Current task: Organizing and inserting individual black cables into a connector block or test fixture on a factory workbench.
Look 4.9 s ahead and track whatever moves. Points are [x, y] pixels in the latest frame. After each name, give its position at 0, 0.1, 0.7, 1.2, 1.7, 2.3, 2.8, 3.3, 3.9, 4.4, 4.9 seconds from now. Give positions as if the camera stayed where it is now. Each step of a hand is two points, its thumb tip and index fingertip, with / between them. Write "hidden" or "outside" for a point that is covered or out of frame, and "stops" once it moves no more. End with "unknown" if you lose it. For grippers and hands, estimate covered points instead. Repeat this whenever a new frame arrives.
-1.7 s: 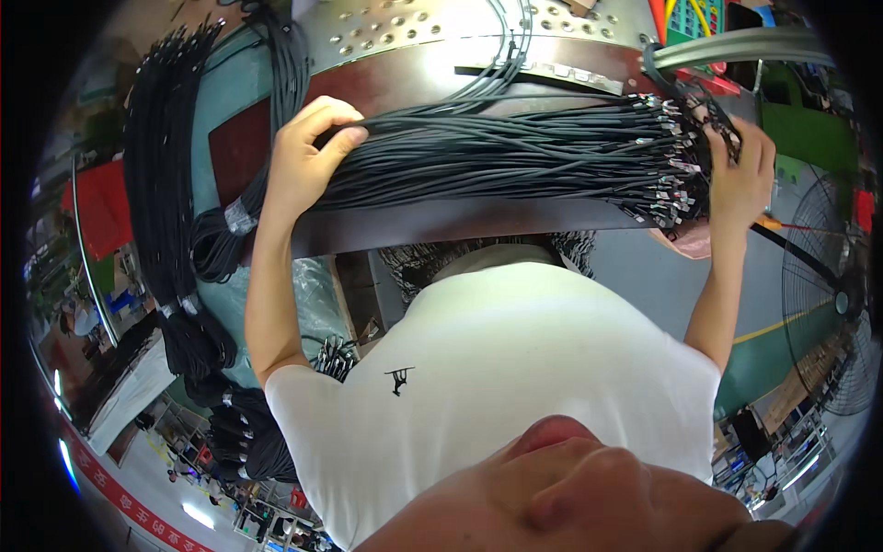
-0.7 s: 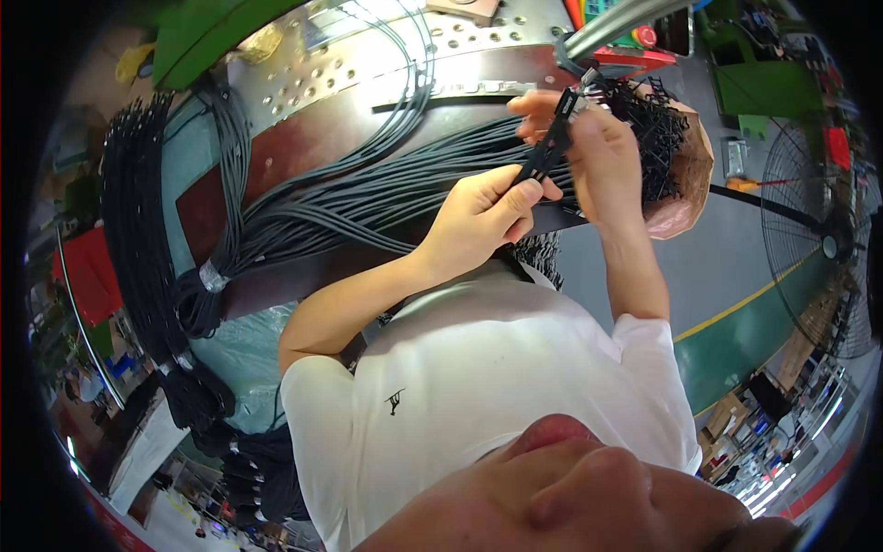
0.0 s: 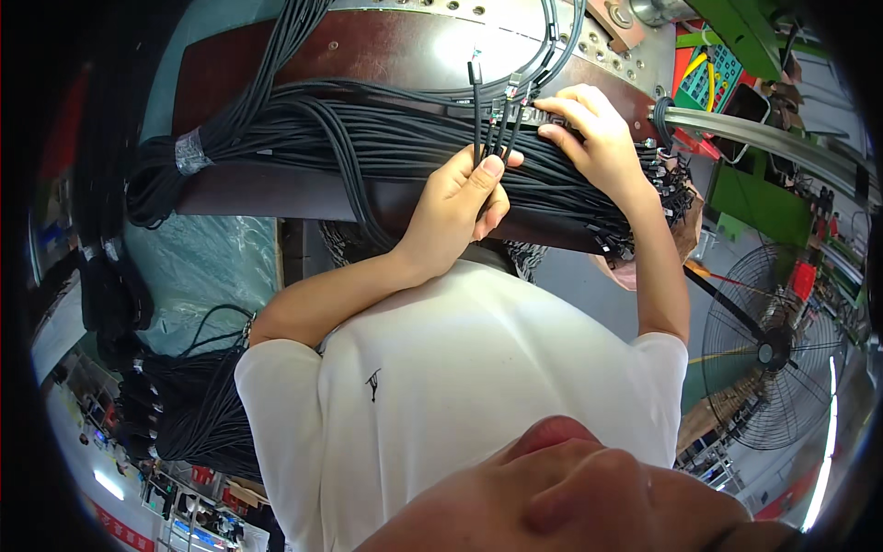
slotted metal fixture bar: [521, 115] [532, 118] [505, 115] [506, 107] [518, 111] [523, 116] [523, 118] [537, 118] stops
small bunch of black cables: [490, 155] [492, 155] [471, 164] [510, 183] [505, 180] [523, 206] [516, 202] [533, 201] [548, 198] [513, 213] [495, 221]
left hand: [495, 155]/[519, 164] [499, 159]/[519, 171] [467, 154]/[491, 172] [510, 191]/[522, 209] [522, 176]/[526, 205] [462, 178]/[499, 234] [527, 210]/[520, 244] [567, 203]/[559, 231] [550, 210]/[535, 219] [458, 201]/[465, 189] [338, 102]/[337, 89]
right hand: [545, 126]/[551, 101] [542, 121]/[547, 100] [518, 121]/[522, 109] [537, 118]/[536, 102] [544, 129]/[544, 117] [554, 134]/[563, 124] [550, 133]/[567, 126] [583, 143]/[577, 120] [580, 137]/[582, 127] [635, 181]/[637, 143] [583, 147]/[590, 107]

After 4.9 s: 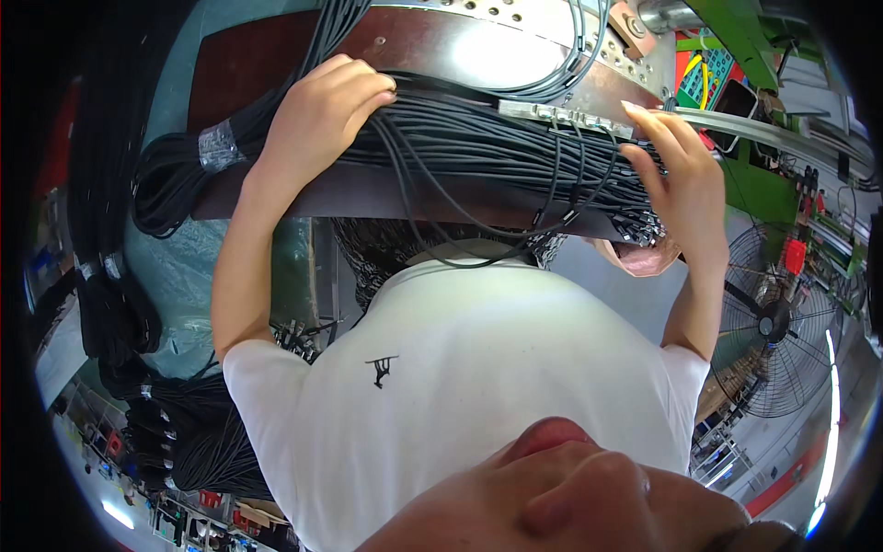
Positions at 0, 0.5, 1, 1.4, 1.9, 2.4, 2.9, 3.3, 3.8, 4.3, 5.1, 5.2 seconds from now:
single black cable: hidden hidden hidden hidden hidden [559, 123] [603, 150] [645, 174] [635, 251] [639, 216] [609, 190] [604, 191]
left hand: [385, 98]/[383, 85] [347, 90]/[343, 74] [346, 88]/[342, 80] [339, 87]/[337, 81] [592, 147]/[593, 126] [346, 64]/[343, 90] [347, 77]/[317, 109] [337, 88]/[304, 117] [631, 228]/[603, 245] [603, 216]/[598, 225] [516, 43]/[514, 44] [531, 11]/[530, 2]
right hand: [621, 144]/[627, 110] [393, 97]/[399, 84] [412, 96]/[416, 83] [639, 141]/[654, 125] [666, 177]/[674, 168] [381, 106]/[384, 88] [635, 151]/[632, 143] [700, 194]/[705, 189] [674, 185]/[694, 167] [621, 146]/[627, 133] [600, 136]/[606, 129] [598, 136]/[603, 129]

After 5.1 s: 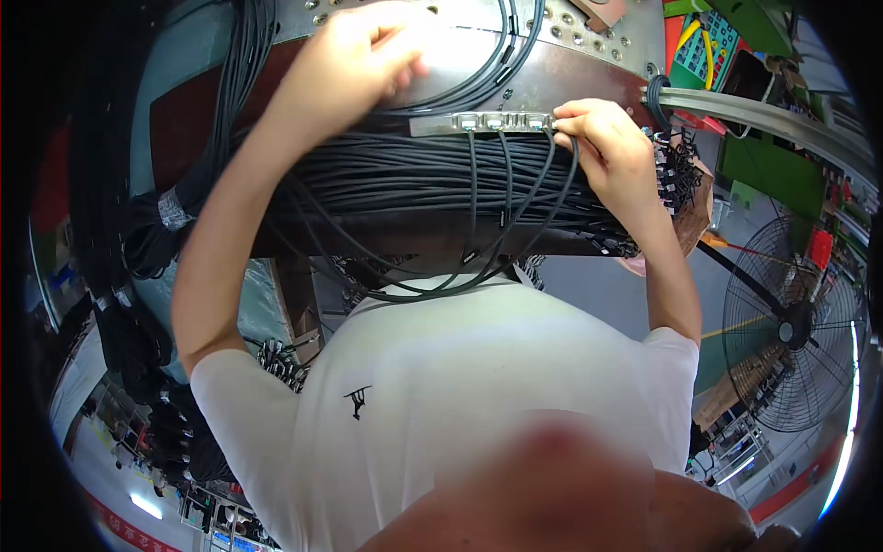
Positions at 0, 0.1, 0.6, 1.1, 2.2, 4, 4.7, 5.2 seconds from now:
slotted metal fixture bar: hidden hidden hidden [514, 1] outside stops
small bunch of black cables: [490, 79] [490, 79] [500, 70] [185, 59] stops
small bunch of black cables: [499, 221] [499, 221] [499, 221] [499, 221] [472, 47] [487, 68] stops
single black cable: [552, 214] [546, 216] [552, 213] [552, 213] [486, 58] [516, 75] stops
left hand: [423, 47]/[432, 45] [434, 3]/outside outside [236, 67]/[228, 109] outside [340, 278]/[342, 265] [330, 219]/[330, 210] [382, 295]/[388, 273]
right hand: [564, 134]/[568, 126] [562, 135]/[565, 126] outside outside outside [655, 240]/[673, 225] [582, 224]/[591, 202] [698, 198]/[704, 186]

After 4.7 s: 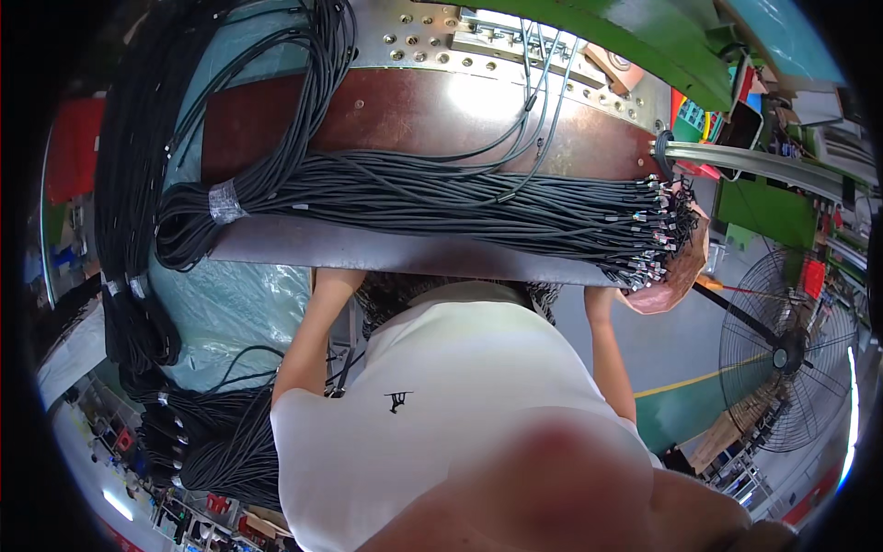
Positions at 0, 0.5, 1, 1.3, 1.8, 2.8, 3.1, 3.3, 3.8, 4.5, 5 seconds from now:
slotted metal fixture bar: [527, 54] [527, 54] [513, 64] [566, 105] [567, 128] [567, 128] [522, 151] [536, 153] [523, 154] [495, 158] [501, 151]
small bunch of black cables: hidden hidden hidden [450, 150] [474, 153] [561, 215] [513, 197] [517, 195] [487, 218] [507, 222] [522, 228]
black plastic runner: [521, 41] hidden hidden hidden [649, 194] hidden hidden hidden hidden hidden hidden
left hand: [361, 244]/[360, 236] [423, 311]/[427, 294] [463, 130]/[456, 96] [326, 14]/outside [373, 134]/[378, 116] [587, 231]/[595, 251] [532, 202]/[553, 209] [526, 194]/[547, 212] [497, 216]/[515, 219] [506, 188]/[533, 206] [496, 172]/[524, 179]
right hand: [590, 266]/[599, 246] [695, 238]/[700, 227] [558, 80]/[556, 66] [612, 122]/[610, 106] [635, 179]/[643, 151] [591, 171]/[595, 136] [546, 154]/[547, 133] [545, 192]/[549, 171] [540, 153]/[541, 147] [530, 178]/[524, 163] [542, 159]/[527, 151]

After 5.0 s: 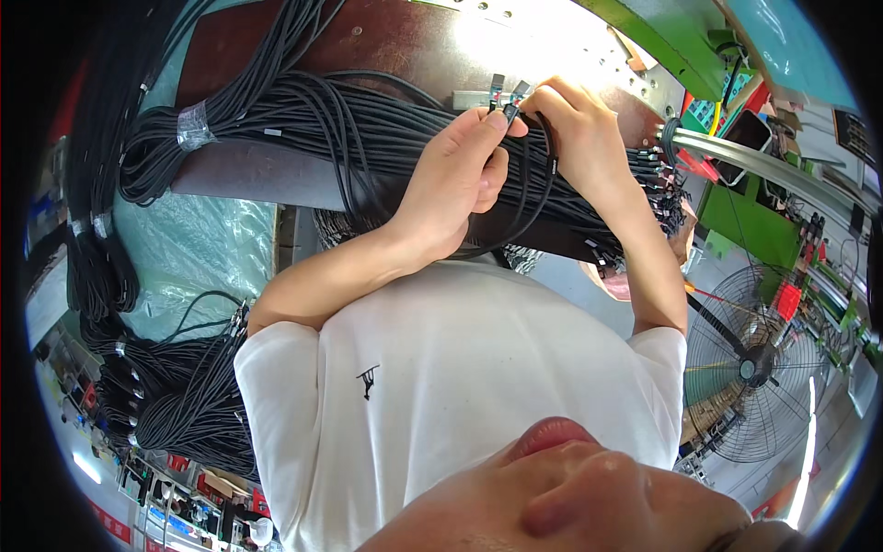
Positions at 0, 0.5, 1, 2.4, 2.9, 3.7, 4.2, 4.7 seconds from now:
slotted metal fixture bar: [504, 102] [528, 105] [520, 103] [522, 93] [534, 98] [510, 97] hidden hidden
small bunch of black cables: hidden hidden hidden hidden [569, 30] outside stops
small bunch of black cables: [513, 186] [528, 202] [526, 202] [533, 198] [536, 193] [521, 207] [529, 53] [544, 76]
left hand: [499, 117]/[527, 130] [529, 150]/[530, 178] [544, 144]/[546, 180] [528, 7]/outside outside/[623, 10] [267, 12]/[296, 24] outside outside
right hand: [546, 118]/[532, 106] [574, 118]/[576, 109] [573, 114]/[573, 107] [592, 102]/[593, 86] outside [542, 108]/[536, 79] outside outside

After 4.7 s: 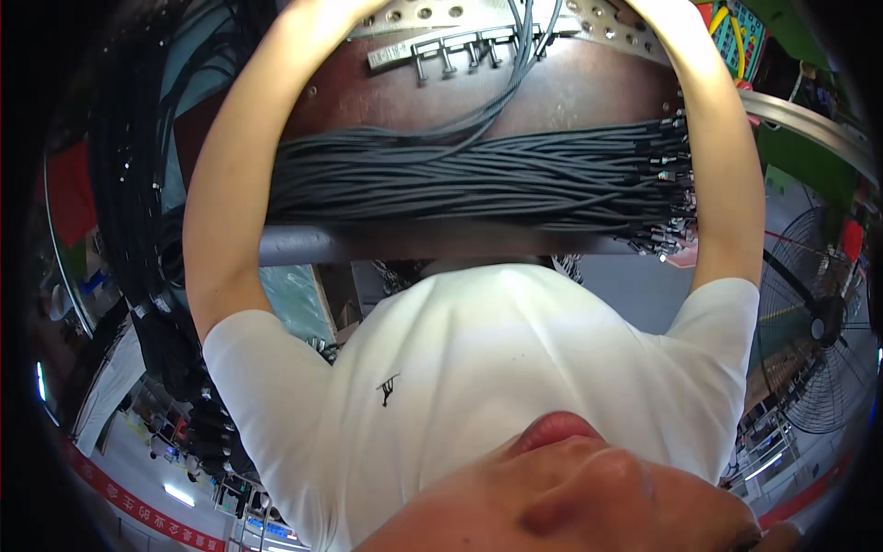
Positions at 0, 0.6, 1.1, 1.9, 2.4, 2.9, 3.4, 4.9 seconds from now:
slotted metal fixture bar: [472, 40] [472, 40] [472, 40] [472, 40] [472, 40] [472, 40] [555, 66] hidden
black plastic runner: [472, 52] [472, 52] [472, 52] [472, 52] [472, 52] [472, 52] [597, 28] hidden
left hand: outside outside outside [362, 221]/[355, 202] [364, 229]/[360, 212] [579, 263]/[594, 176] [362, 137]/[355, 113] [686, 194]/[652, 190]
right hand: outside outside outside [611, 221]/[616, 204] [617, 219]/[620, 200] [526, 57]/[534, 13] [584, 36]/[608, 26] [665, 198]/[729, 163]

